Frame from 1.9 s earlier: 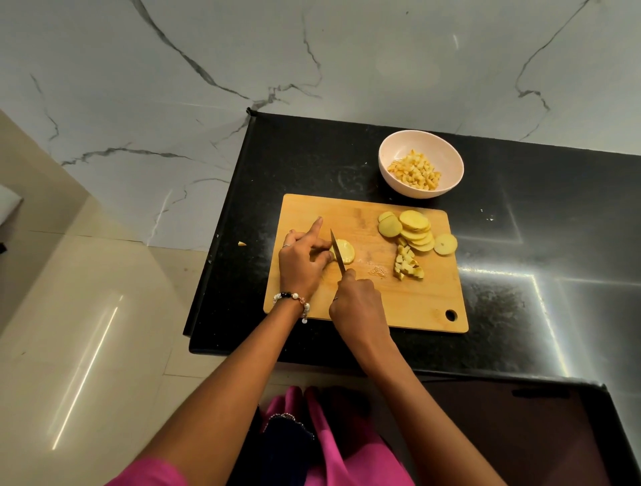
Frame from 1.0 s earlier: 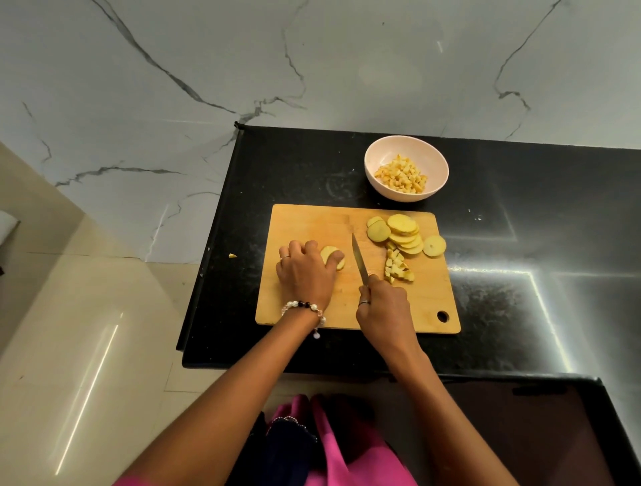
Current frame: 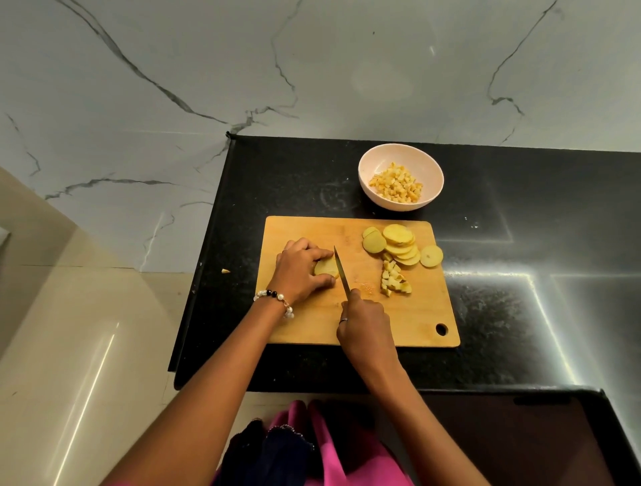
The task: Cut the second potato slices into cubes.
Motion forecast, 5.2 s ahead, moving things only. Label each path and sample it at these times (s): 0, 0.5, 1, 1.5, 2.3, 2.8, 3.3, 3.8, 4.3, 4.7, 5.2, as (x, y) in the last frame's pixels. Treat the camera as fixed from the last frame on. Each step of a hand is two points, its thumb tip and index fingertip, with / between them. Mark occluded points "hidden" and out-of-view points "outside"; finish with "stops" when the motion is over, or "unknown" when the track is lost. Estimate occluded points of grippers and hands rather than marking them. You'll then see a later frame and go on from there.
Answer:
small knife with yellow handle: (344, 278) (339, 276) (357, 286) (338, 280) (337, 280) (348, 285) (329, 275) (329, 276) (369, 287) (374, 285) (387, 296)
left hand: (338, 277)/(330, 247) (338, 274)/(331, 250) (337, 276)/(331, 250) (331, 279)/(325, 250) (332, 278)/(326, 252) (328, 278)/(321, 251) (327, 275)/(321, 254) (326, 275)/(320, 253) (326, 277)/(320, 252) (333, 285)/(373, 272) (345, 266)/(371, 250)
right hand: (351, 304)/(351, 287) (348, 306)/(347, 285) (364, 320)/(371, 288) (346, 309)/(350, 285) (346, 309)/(349, 283) (351, 313)/(357, 289) (339, 305)/(337, 283) (338, 306)/(340, 283) (369, 317)/(378, 293) (386, 337)/(387, 307) (396, 314)/(406, 291)

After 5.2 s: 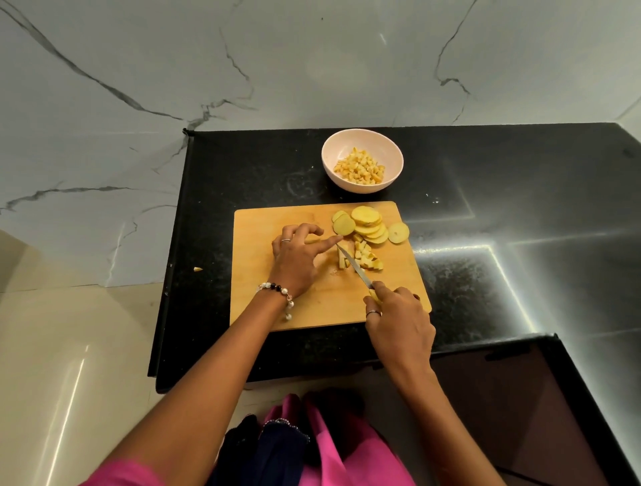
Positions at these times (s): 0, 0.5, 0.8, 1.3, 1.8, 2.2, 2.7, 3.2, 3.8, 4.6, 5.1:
small knife with yellow handle: (361, 273) (320, 265) (305, 263) (299, 262) (309, 270) (316, 270) (300, 270) (305, 277) (290, 269) (364, 271) (390, 278)
left hand: (318, 250)/(341, 232) (285, 251)/(286, 231) (302, 266)/(290, 241) (295, 259)/(289, 243) (300, 261)/(290, 243) (292, 261)/(288, 244) (291, 259)/(286, 246) (292, 259)/(287, 248) (253, 251)/(264, 230) (302, 259)/(321, 231) (340, 275)/(373, 257)
right hand: (370, 288)/(377, 266) (326, 284)/(328, 282) (310, 280)/(311, 277) (313, 287)/(309, 269) (324, 298)/(324, 272) (321, 293)/(325, 280) (307, 295)/(308, 280) (321, 311)/(320, 280) (303, 294)/(302, 273) (372, 291)/(372, 269) (410, 318)/(409, 293)

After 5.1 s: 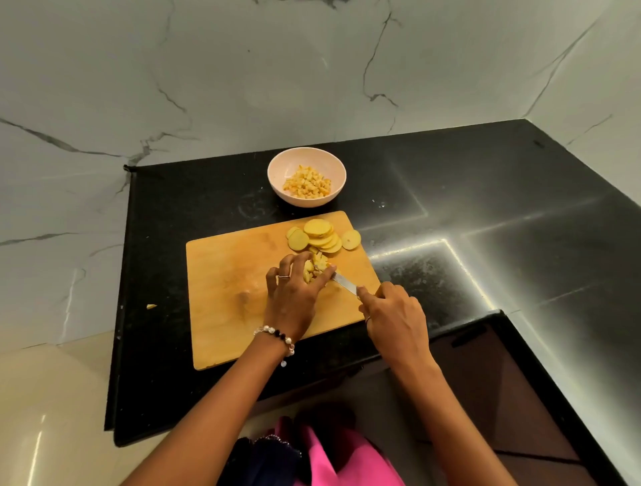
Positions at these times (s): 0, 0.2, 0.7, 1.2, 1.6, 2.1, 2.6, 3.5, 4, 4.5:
small knife with yellow handle: (347, 284) (347, 280) (356, 263) (349, 241) (332, 235) (276, 276) (267, 282) stops
round potato slice: (297, 240) (297, 240) (297, 240) (295, 235) (269, 244) (254, 271) stops
left hand: (299, 288)/(328, 266) (292, 290)/(318, 261) (282, 258)/(281, 240) (306, 236)/(292, 227) (267, 239)/(259, 235) (258, 278)/(245, 256) stops
right hand: (370, 319)/(366, 295) (369, 319)/(368, 293) (367, 283)/(370, 262) (353, 256)/(358, 242) (339, 254)/(341, 242) (281, 294)/(289, 302) (271, 308)/(277, 294) (278, 336)/(281, 305) stops

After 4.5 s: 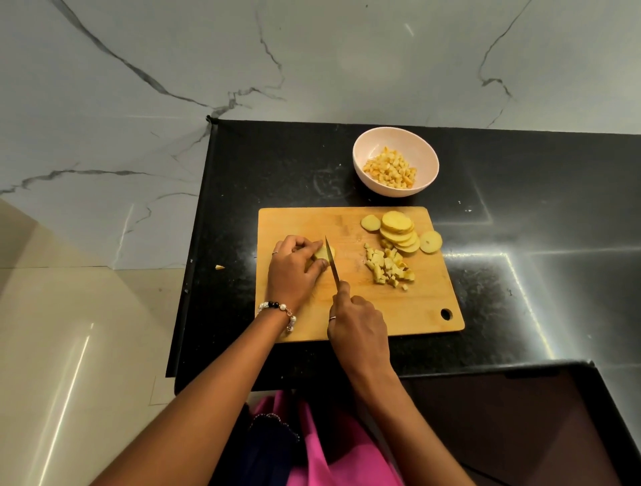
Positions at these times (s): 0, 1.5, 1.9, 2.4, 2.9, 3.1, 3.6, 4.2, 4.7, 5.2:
small knife with yellow handle: (335, 270) (331, 286) (326, 267) (327, 279) (324, 269) (319, 263) (339, 280) (355, 274) (346, 274) (342, 267)
left hand: (324, 259)/(317, 240) (317, 254)/(312, 242) (311, 254)/(309, 242) (314, 252)/(309, 243) (311, 252)/(307, 244) (310, 253)/(308, 246) (311, 249)/(307, 237) (331, 257)/(329, 234) (339, 269)/(326, 237) (335, 260)/(325, 235)
right hand: (339, 323)/(345, 294) (342, 358)/(346, 319) (334, 289)/(337, 259) (344, 333)/(345, 304) (330, 293)/(334, 266) (331, 290)/(332, 264) (345, 304)/(347, 283) (360, 299)/(363, 278) (346, 307)/(351, 291) (346, 288)/(349, 268)

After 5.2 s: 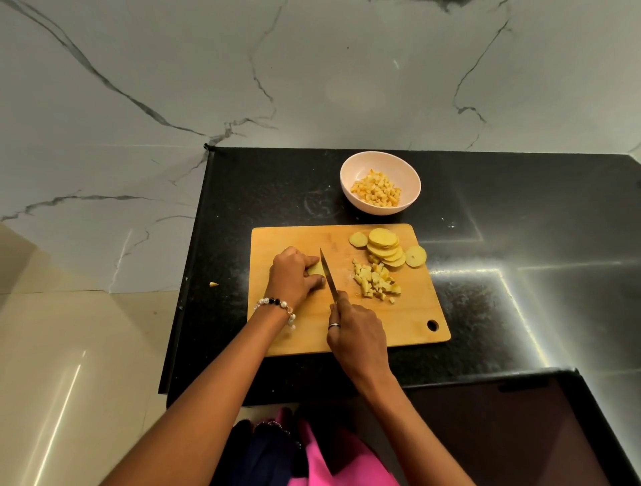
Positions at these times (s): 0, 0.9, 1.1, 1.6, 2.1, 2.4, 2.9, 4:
small knife with yellow handle: (330, 281) (331, 283) (344, 280) (322, 279) (320, 279) (339, 282) (320, 283) (325, 286)
left hand: (325, 275)/(315, 251) (320, 279)/(314, 257) (320, 279)/(315, 257) (317, 273)/(311, 262) (320, 273)/(312, 261) (316, 273)/(310, 259) (310, 271)/(305, 261) (309, 273)/(302, 263)
right hand: (334, 301)/(337, 281) (342, 313)/(345, 280) (349, 309)/(355, 278) (329, 336)/(334, 308) (332, 311)/(334, 279) (344, 310)/(351, 283) (325, 304)/(330, 281) (328, 308)/(334, 287)

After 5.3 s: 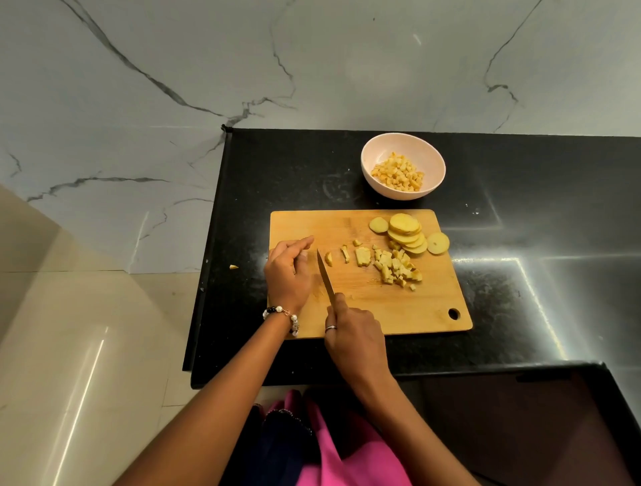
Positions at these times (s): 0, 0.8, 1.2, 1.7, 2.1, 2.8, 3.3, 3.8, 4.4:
small knife with yellow handle: (327, 282) (387, 271) (422, 262) (426, 256) (395, 261) (347, 275) (342, 266) (345, 273) (340, 275)
small round potato slice: (379, 225) (379, 225) (379, 225) (361, 234) (346, 243) (335, 264) stops
left hand: (301, 252)/(311, 237) (314, 263)/(322, 246) (368, 233)/(371, 219) (385, 214)/(380, 215) (341, 229)/(348, 243) (337, 265)/(335, 249) stops
right hand: (331, 303)/(335, 279) (391, 292)/(396, 273) (424, 280)/(429, 267) (427, 278)/(434, 263) (398, 284)/(401, 268) (351, 294)/(356, 274) (344, 324)/(350, 295) (350, 298)/(356, 271) (344, 323)/(353, 291)

